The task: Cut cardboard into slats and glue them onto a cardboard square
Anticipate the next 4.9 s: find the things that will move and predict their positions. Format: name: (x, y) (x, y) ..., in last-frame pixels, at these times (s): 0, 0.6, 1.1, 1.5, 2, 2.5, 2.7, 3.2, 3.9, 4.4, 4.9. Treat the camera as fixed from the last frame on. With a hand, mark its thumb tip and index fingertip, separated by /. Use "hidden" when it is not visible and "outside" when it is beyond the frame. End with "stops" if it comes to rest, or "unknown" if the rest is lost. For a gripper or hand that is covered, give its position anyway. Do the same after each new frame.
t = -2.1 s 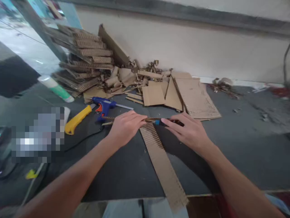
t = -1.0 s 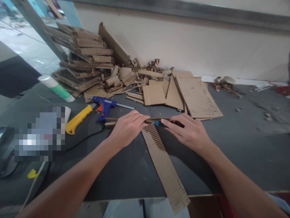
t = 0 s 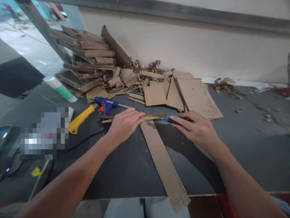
blue and black utility knife: (180, 121) (172, 124) (170, 125) (172, 125) (182, 119) (173, 122) (177, 119) (175, 120) (173, 121) (174, 123) (172, 125)
narrow split cardboard strip: (135, 118) (137, 120) (138, 121) (138, 121) (135, 121) (136, 121) (139, 121) (137, 126) (135, 124) (131, 122) (129, 122)
left hand: (143, 119)/(144, 114) (148, 124)/(150, 119) (146, 125)/(149, 117) (145, 125)/(148, 117) (142, 122)/(144, 116) (146, 124)/(148, 118) (147, 124)/(149, 118) (155, 129)/(154, 122) (154, 127)/(155, 122) (148, 124)/(149, 118) (148, 126)/(150, 120)
right hand: (179, 123)/(174, 117) (170, 126)/(162, 122) (170, 127)/(161, 123) (172, 126)/(164, 123) (180, 122)/(175, 118) (168, 123)/(170, 114) (170, 121)/(172, 115) (166, 123)/(171, 123) (165, 125)/(171, 125) (171, 126)/(166, 121) (171, 127)/(164, 123)

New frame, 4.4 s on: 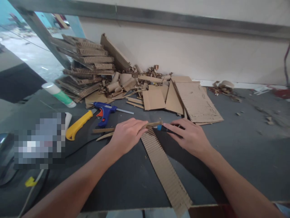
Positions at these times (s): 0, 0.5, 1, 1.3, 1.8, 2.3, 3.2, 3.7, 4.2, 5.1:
blue and black utility knife: (173, 128) (172, 130) (176, 130) (177, 131) (174, 131) (178, 131) (171, 131) (179, 131) (179, 131) (171, 130)
right hand: (170, 131)/(165, 126) (170, 132)/(163, 128) (174, 131)/(168, 127) (174, 133)/(169, 127) (171, 133)/(167, 128) (173, 133)/(170, 128) (167, 132)/(164, 127) (175, 132)/(172, 128) (175, 132)/(171, 127) (168, 130)/(164, 126)

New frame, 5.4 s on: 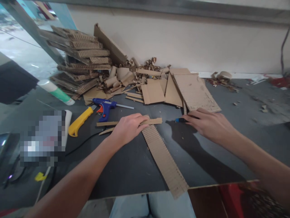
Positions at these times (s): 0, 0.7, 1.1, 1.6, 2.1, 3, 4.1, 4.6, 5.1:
narrow split cardboard strip: (130, 123) (138, 122) (145, 136) (150, 147) (155, 146) (153, 135) (153, 134) (154, 138) (154, 143)
left hand: (147, 125)/(148, 121) (147, 116)/(149, 115) (153, 120)/(152, 119) (157, 123)/(155, 126) (157, 132)/(153, 127) (158, 130)/(156, 124) (154, 126)/(154, 126) (154, 130)/(152, 129) (152, 130)/(150, 132)
right hand: (190, 120)/(184, 118) (162, 124)/(159, 120) (156, 116)/(155, 121) (158, 119)/(161, 128) (154, 123)/(158, 131) (153, 124)/(158, 132) (153, 125)/(157, 134) (153, 125)/(159, 135) (153, 125)/(161, 135)

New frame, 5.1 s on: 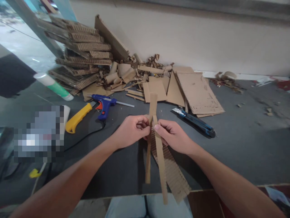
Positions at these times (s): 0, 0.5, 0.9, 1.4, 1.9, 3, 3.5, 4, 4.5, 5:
narrow split cardboard strip: (154, 143) (154, 146) (153, 151) (155, 157) (153, 159) (149, 164) (150, 164) (150, 166) (152, 167) (156, 167)

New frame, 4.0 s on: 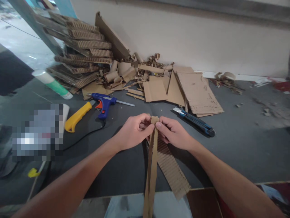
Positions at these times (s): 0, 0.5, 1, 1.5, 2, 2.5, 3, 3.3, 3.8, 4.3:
narrow split cardboard strip: (151, 165) (153, 165) (157, 166) (159, 168) (157, 169) (156, 167) (154, 167) (154, 167) (161, 169) (160, 169)
left hand: (156, 127)/(153, 127) (156, 127)/(154, 126) (156, 131)/(153, 132) (153, 131)/(151, 134) (156, 130)/(153, 133) (156, 130)/(151, 132) (155, 130)/(153, 131) stops
right hand: (156, 124)/(162, 133) (155, 125)/(162, 134) (155, 126)/(162, 135) (155, 127)/(160, 134) (154, 130)/(161, 136) (154, 124)/(159, 132) (155, 125)/(160, 133) (154, 123)/(160, 131) (156, 125)/(161, 133) (156, 126)/(166, 133)

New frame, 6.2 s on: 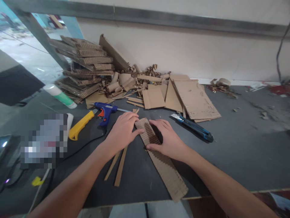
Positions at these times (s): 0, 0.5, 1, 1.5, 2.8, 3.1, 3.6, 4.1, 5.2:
blue and black utility knife: (193, 127) (193, 127) (193, 127) (193, 127) (193, 127) (193, 127) (193, 127) (193, 127) (211, 125)
wide corrugated cardboard strip: (160, 157) (160, 148) (156, 151) (156, 151) (176, 113) (173, 115) (169, 117) (168, 117) (159, 109)
left hand: (144, 129)/(140, 123) (149, 122)/(146, 123) (152, 126)/(146, 130) (155, 134)/(150, 133) (150, 124)/(146, 116) (149, 123)/(147, 114) (147, 120)/(146, 114) (144, 119)/(145, 114) (142, 117)/(140, 109)
right hand: (146, 147)/(147, 122) (154, 129)/(158, 129) (155, 131)/(154, 128) (157, 133)/(152, 127) (168, 122)/(166, 123) (164, 120)/(165, 126) (162, 121)/(161, 129) (163, 116)/(164, 125) (211, 129)/(216, 121)

